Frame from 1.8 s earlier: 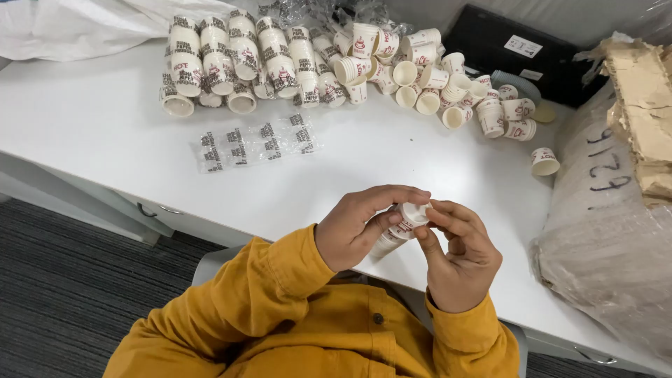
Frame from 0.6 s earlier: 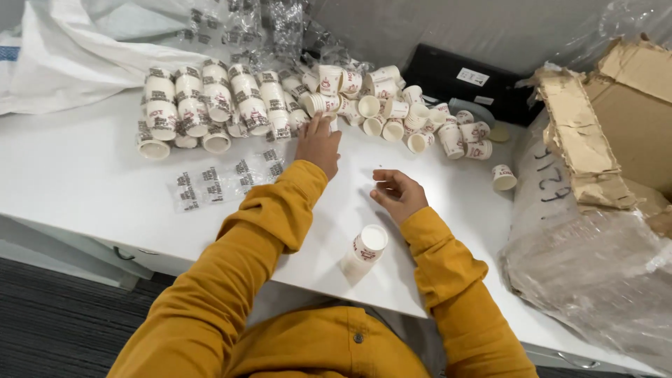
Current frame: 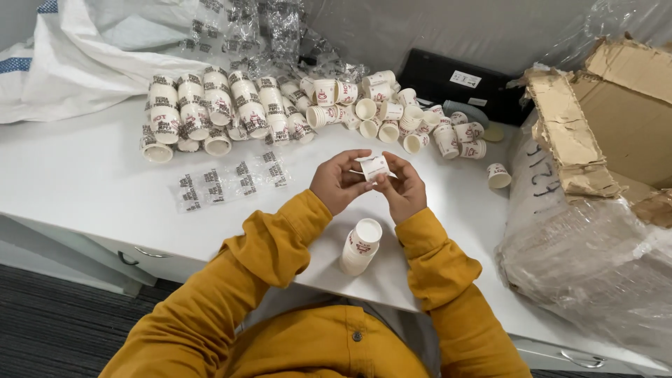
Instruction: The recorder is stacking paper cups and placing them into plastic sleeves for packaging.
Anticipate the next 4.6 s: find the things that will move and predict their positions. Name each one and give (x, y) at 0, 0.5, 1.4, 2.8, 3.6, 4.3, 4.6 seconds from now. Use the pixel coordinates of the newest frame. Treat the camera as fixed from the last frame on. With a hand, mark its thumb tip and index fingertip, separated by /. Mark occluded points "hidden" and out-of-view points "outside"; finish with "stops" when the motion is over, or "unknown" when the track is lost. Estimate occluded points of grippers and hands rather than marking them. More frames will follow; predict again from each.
tall stack of paper cups: (360, 249) (360, 249) (360, 249) (360, 249) (357, 250) (379, 248) (395, 245)
white paper cup with red print: (374, 168) (381, 167) (387, 221) (359, 246) (363, 239) (377, 238) (390, 228)
left hand: (369, 184)/(371, 154) (367, 176)/(370, 159) (372, 235)/(379, 208) (354, 262)/(371, 228) (354, 278)/(359, 236) (373, 275)/(378, 236) (375, 284)/(378, 229)
right hand: (379, 177)/(384, 155) (391, 167)/(390, 153) (404, 234)/(416, 200) (379, 263)/(387, 233) unknown

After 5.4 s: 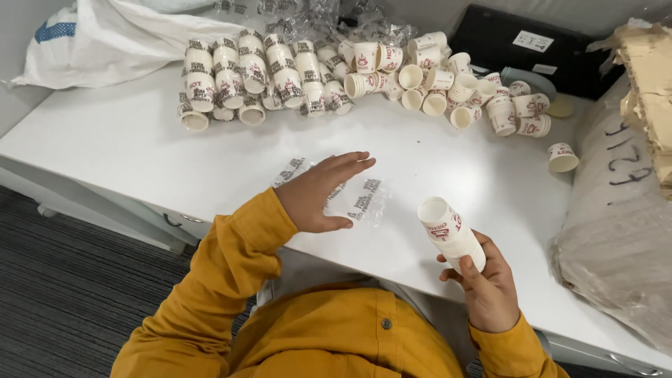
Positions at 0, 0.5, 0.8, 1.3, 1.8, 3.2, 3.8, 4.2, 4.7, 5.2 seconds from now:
tall stack of paper cups: (454, 237) (450, 254) (449, 254) (441, 256) (433, 260) (419, 260) (419, 270) (388, 256) (395, 242) (384, 228)
white paper cup with red print: (440, 219) (432, 236) (428, 236) (418, 237) (402, 242) (390, 234) hidden hidden hidden hidden
clear printed plastic sleeve: (334, 193) (318, 186) (320, 188) (348, 190) (354, 197) (342, 192) (358, 196) (336, 191) (360, 186) (356, 170)
left hand: (352, 226)/(370, 163) (369, 232)/(358, 221) (364, 237)/(355, 230) (374, 225)/(372, 227) (391, 238)/(394, 233) (390, 217)/(393, 208) (403, 265)/(407, 263) (312, 188)/(317, 184) (395, 218)/(389, 196) (390, 209)/(394, 200)
right hand: (465, 254)/(458, 233) (462, 272)/(462, 251) (459, 273)/(461, 251) (451, 274)/(455, 252) (439, 277)/(448, 254) (421, 276)/(436, 259) (406, 281)/(418, 249) (391, 278)/(405, 245) (394, 269)/(420, 238) (378, 274)/(412, 223)

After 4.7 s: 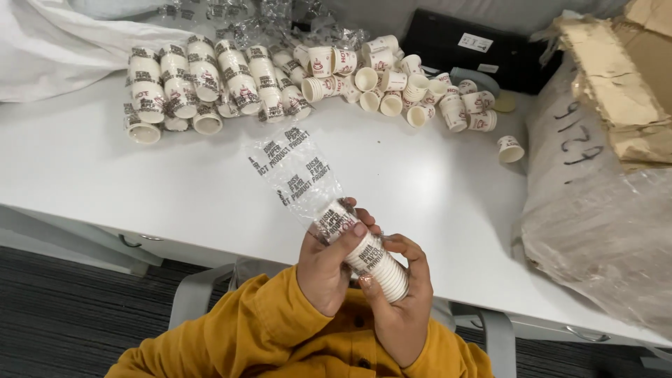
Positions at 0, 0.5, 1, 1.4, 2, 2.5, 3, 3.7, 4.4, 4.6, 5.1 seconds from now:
tall stack of paper cups: (362, 250) (350, 237) (340, 232) (370, 242) (341, 232) (329, 205) (324, 215) (333, 237) (269, 224) (188, 176) (129, 128)
clear printed plastic sleeve: (320, 200) (322, 183) (324, 197) (365, 222) (340, 226) (332, 209) (324, 213) (332, 233) (270, 225) (188, 176) (129, 130)
left hand: (359, 227)/(353, 206) (353, 219)/(357, 209) (353, 234)/(362, 227) (393, 272)/(409, 256) (361, 225)/(361, 221) (357, 223)/(362, 218) (354, 239)/(356, 226) (340, 291)/(317, 209) (204, 232)/(238, 209) (196, 220)/(149, 172) (142, 164)/(121, 146)
right hand: (365, 276)/(386, 243) (349, 282)/(375, 229) (354, 284)/(375, 244) (368, 269)/(395, 240) (372, 247)/(395, 257) (360, 252)/(375, 245) (362, 271)/(369, 267) (329, 276)/(349, 221) (283, 247)/(274, 199) (193, 187)/(200, 158) (241, 143)/(233, 136)

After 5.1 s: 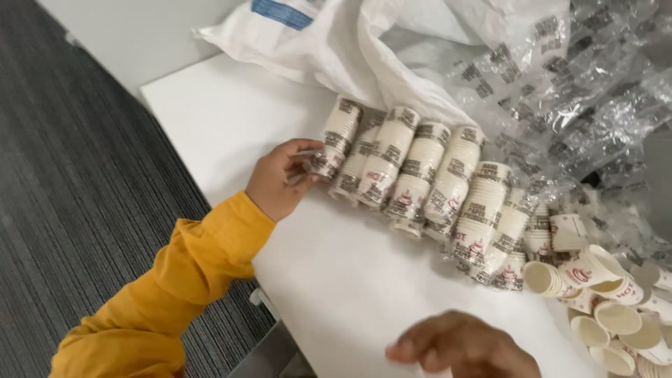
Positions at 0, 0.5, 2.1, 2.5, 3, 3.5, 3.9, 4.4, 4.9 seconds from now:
tall stack of paper cups: (337, 138) (266, 60) (434, 122) stops
clear printed plastic sleeve: (336, 140) (265, 61) (433, 123) stops
short stack of paper cups: (550, 279) (550, 279) (550, 279) (550, 279) outside outside (636, 373) (607, 343) outside
left hand: (310, 176)/(312, 142) (218, 115)/(215, 90) (354, 69)/(339, 56) (438, 152)/(424, 134) (659, 325)/outside outside (600, 376)/(626, 347) (578, 339)/(600, 306) outside

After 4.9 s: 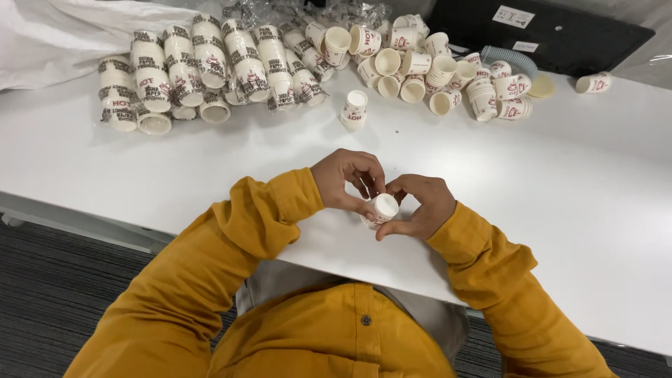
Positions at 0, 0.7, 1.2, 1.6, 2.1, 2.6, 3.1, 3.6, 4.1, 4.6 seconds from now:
short stack of paper cups: (355, 109) (355, 109) (351, 112) (381, 139) (358, 104) (359, 116) stops
white paper cup with red print: (380, 210) (373, 220) (360, 223) (360, 223) (360, 223) (360, 223) (360, 223) (360, 223) (360, 223) hidden
white paper cup with red print: hidden hidden hidden (387, 134) (410, 126) (393, 159) (383, 197) (378, 212) (378, 216) (372, 228)
left hand: (371, 217)/(379, 193) (358, 226)/(368, 198) (368, 136)/(344, 93) (387, 154)/(388, 118) (368, 117)/(355, 78) (379, 172)/(384, 146) (368, 201)/(385, 177) (363, 216)/(377, 201) (363, 221)/(376, 207) (357, 230)/(369, 222)
right hand: (381, 238)/(387, 195) (379, 247)/(381, 210) (394, 163)/(401, 151) (382, 148)/(394, 121) (419, 129)/(419, 105) (408, 162)/(404, 141) (396, 207)/(398, 177) (394, 227)/(395, 204) (394, 234)/(394, 209) (384, 244)/(384, 224)

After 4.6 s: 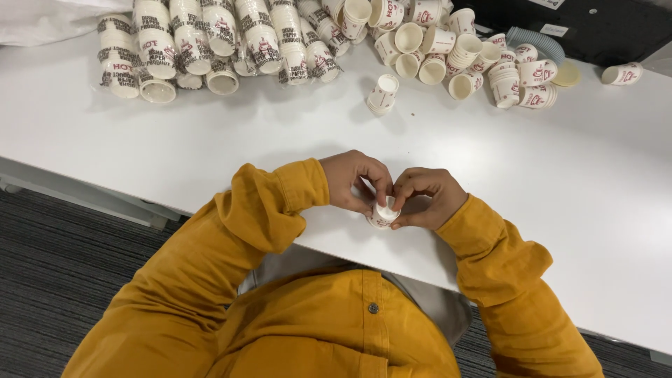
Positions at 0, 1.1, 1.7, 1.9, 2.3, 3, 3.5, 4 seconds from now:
short stack of paper cups: (382, 94) (394, 139) (393, 142) (375, 111) stops
white paper cup with red print: hidden (399, 134) (423, 131) (432, 132) (410, 155) (395, 206) (392, 204) (388, 210)
left hand: (368, 215)/(381, 208) (398, 156)/(404, 122) (388, 162)/(396, 117) (378, 133)/(375, 98) (400, 175)/(405, 139) (377, 216)/(397, 191) (378, 204)/(392, 193) (374, 210)/(382, 202)
right hand: (395, 231)/(396, 210) (399, 153)/(413, 121) (427, 139)/(434, 113) (438, 139)/(443, 115) (408, 166)/(427, 136) (409, 219)/(409, 191) (403, 218)/(405, 197) (400, 223)/(399, 204)

